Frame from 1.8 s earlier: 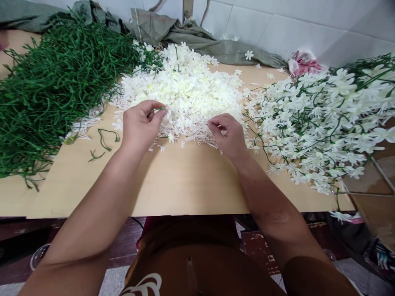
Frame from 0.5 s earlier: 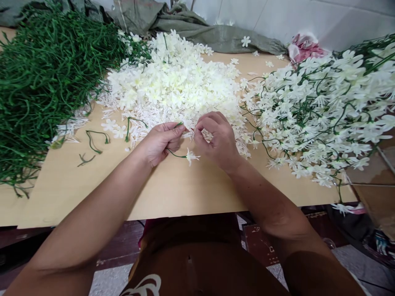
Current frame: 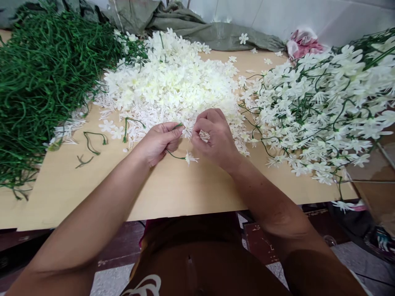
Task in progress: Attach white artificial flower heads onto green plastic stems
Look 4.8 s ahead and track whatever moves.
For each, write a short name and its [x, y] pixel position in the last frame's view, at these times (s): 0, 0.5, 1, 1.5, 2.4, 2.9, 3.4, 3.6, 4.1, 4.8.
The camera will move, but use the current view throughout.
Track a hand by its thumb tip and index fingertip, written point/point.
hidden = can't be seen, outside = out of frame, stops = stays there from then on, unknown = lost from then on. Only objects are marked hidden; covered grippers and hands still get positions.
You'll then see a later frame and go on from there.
green plastic stem with white flower: [175, 155] [177, 156] [178, 156] [177, 159] [177, 160] [178, 160] [180, 159] [183, 157] outside [350, 103]
white artificial flower head: [188, 131] [190, 130] [189, 132] [190, 131] [187, 132] [187, 135] [187, 134] [189, 130] outside hidden
left hand: [191, 133]/[175, 137] [193, 134]/[184, 136] [192, 133]/[185, 140] [191, 129]/[184, 143] [194, 130]/[180, 145] [185, 135]/[178, 145] [185, 136]/[179, 147] [190, 130]/[181, 143] [193, 128]/[190, 141] [192, 136]/[192, 146]
right hand: [195, 131]/[195, 136] [179, 139]/[191, 129] [186, 132]/[190, 140] [188, 128]/[197, 138] [184, 136]/[191, 141] [180, 141]/[189, 144] [177, 142]/[187, 148] [178, 136]/[188, 141] outside [339, 108]/[344, 93]

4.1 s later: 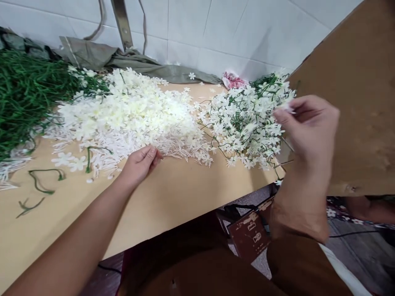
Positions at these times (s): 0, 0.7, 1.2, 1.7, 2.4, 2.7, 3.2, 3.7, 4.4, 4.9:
green plastic stem with white flower: [288, 113] [256, 118] [245, 131] [247, 130] hidden hidden hidden hidden hidden hidden
forked green plastic stem: [90, 152] [90, 152] [90, 152] [90, 152] [90, 152] [90, 152] [129, 121] [163, 156] [132, 150] [120, 151]
left hand: [161, 147]/[161, 159] [162, 154]/[163, 163] [163, 158]/[164, 166] [163, 159]/[164, 168] [167, 163]/[168, 171] [177, 177]/[177, 177] [155, 155]/[159, 155] [159, 158]/[170, 157] [132, 137]/[136, 134] [124, 134]/[127, 137]
right hand: [271, 113]/[280, 110] [252, 121]/[252, 113] [240, 131]/[240, 125] [242, 131]/[241, 127] unknown

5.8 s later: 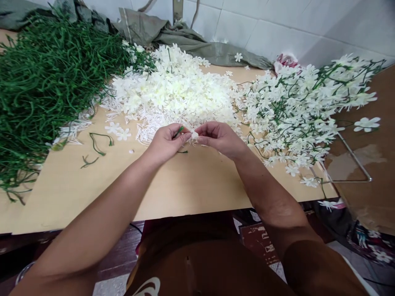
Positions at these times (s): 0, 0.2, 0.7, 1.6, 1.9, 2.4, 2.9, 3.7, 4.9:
forked green plastic stem: [181, 139] [180, 137] [182, 138] [185, 141] [184, 141] [185, 142] [189, 144] [192, 147] [191, 143]
left hand: [195, 135]/[189, 137] [189, 134]/[185, 138] [190, 136]/[187, 139] [196, 138]/[191, 137] [193, 140]/[191, 142] [191, 140]/[188, 143] [195, 140]/[193, 149] [195, 147]/[189, 157] [193, 139]/[194, 148]
right hand: [193, 141]/[196, 134] [197, 137]/[201, 132] [199, 137]/[198, 134] [195, 139]/[204, 136] [190, 141]/[200, 136] [192, 138]/[198, 145] [196, 136]/[202, 147] [193, 141]/[200, 150] [199, 136]/[205, 148]

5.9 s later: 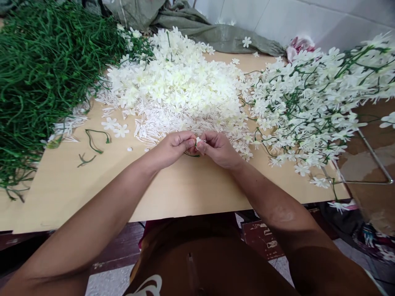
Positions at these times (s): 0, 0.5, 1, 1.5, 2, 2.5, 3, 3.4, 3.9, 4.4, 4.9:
forked green plastic stem: [191, 150] [194, 139] [191, 151] [162, 135] [170, 137] [174, 137] [175, 139] stops
white artificial flower head: [199, 142] [202, 130] [201, 163] [171, 142] [187, 149] [189, 148] [189, 152] [188, 150] [190, 153] [189, 152] [190, 155]
white artificial flower head: hidden hidden hidden hidden [189, 119] [188, 119] [187, 122] [188, 123] [188, 127] [187, 121] [189, 124]
left hand: [203, 141]/[193, 151] [201, 129]/[192, 141] [203, 140]/[198, 146] [180, 119]/[169, 126] [183, 126]/[184, 118] [184, 125]/[178, 126] [183, 128]/[178, 129] [181, 128]/[177, 130] [185, 131]/[184, 132] [182, 129]/[179, 127] [185, 131]/[182, 130]
right hand: [194, 147]/[203, 150] [199, 139]/[206, 143] [205, 162]/[202, 167] [203, 134]/[195, 132] [195, 118]/[192, 119] [196, 122]/[194, 122] [201, 123]/[194, 124] [202, 119]/[198, 124] [193, 123]/[191, 129] [195, 117]/[193, 122] [196, 116]/[200, 124]

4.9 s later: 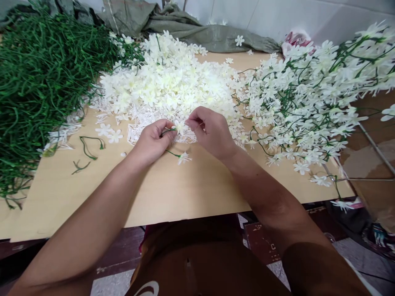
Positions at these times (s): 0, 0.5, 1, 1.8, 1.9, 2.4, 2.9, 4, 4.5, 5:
forked green plastic stem: [169, 145] [170, 145] [170, 143] [165, 137] [164, 137] [160, 135] [162, 136] [172, 144] stops
white artificial flower head: [184, 158] [186, 160] [186, 155] [176, 146] [175, 144] [167, 137] [161, 139] [184, 156] [188, 152] [189, 155]
white artificial flower head: [181, 127] [182, 130] [181, 127] [175, 130] [174, 129] [175, 126] [176, 127] [180, 131] [182, 127] [182, 131]
left hand: [178, 134]/[175, 133] [181, 137]/[179, 135] [179, 134]/[177, 129] [179, 128]/[169, 129] [178, 126]/[168, 129] [175, 130]/[165, 129] [175, 127]/[174, 126] [181, 139]/[179, 130] [180, 131]/[177, 131] [182, 133]/[179, 131]
right hand: [187, 119]/[192, 127] [180, 123]/[186, 130] [180, 118]/[187, 126] [179, 129]/[177, 134] [180, 129]/[177, 133] [181, 129]/[180, 136] [183, 126]/[179, 130] [187, 130]/[185, 131] [190, 128]/[190, 129] [188, 128]/[189, 132]

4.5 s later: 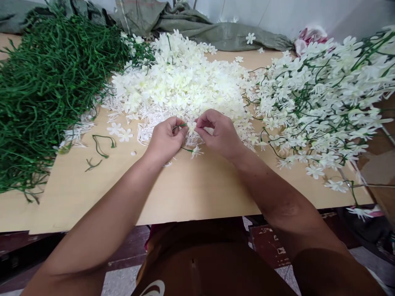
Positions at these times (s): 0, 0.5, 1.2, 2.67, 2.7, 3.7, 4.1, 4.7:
right hand: [199, 128]/[200, 129] [198, 128]/[198, 132] [192, 125]/[204, 122] [191, 126]/[196, 128] [191, 126]/[195, 127] [185, 129]/[195, 132] [186, 131]/[187, 119] [191, 127]/[194, 135]

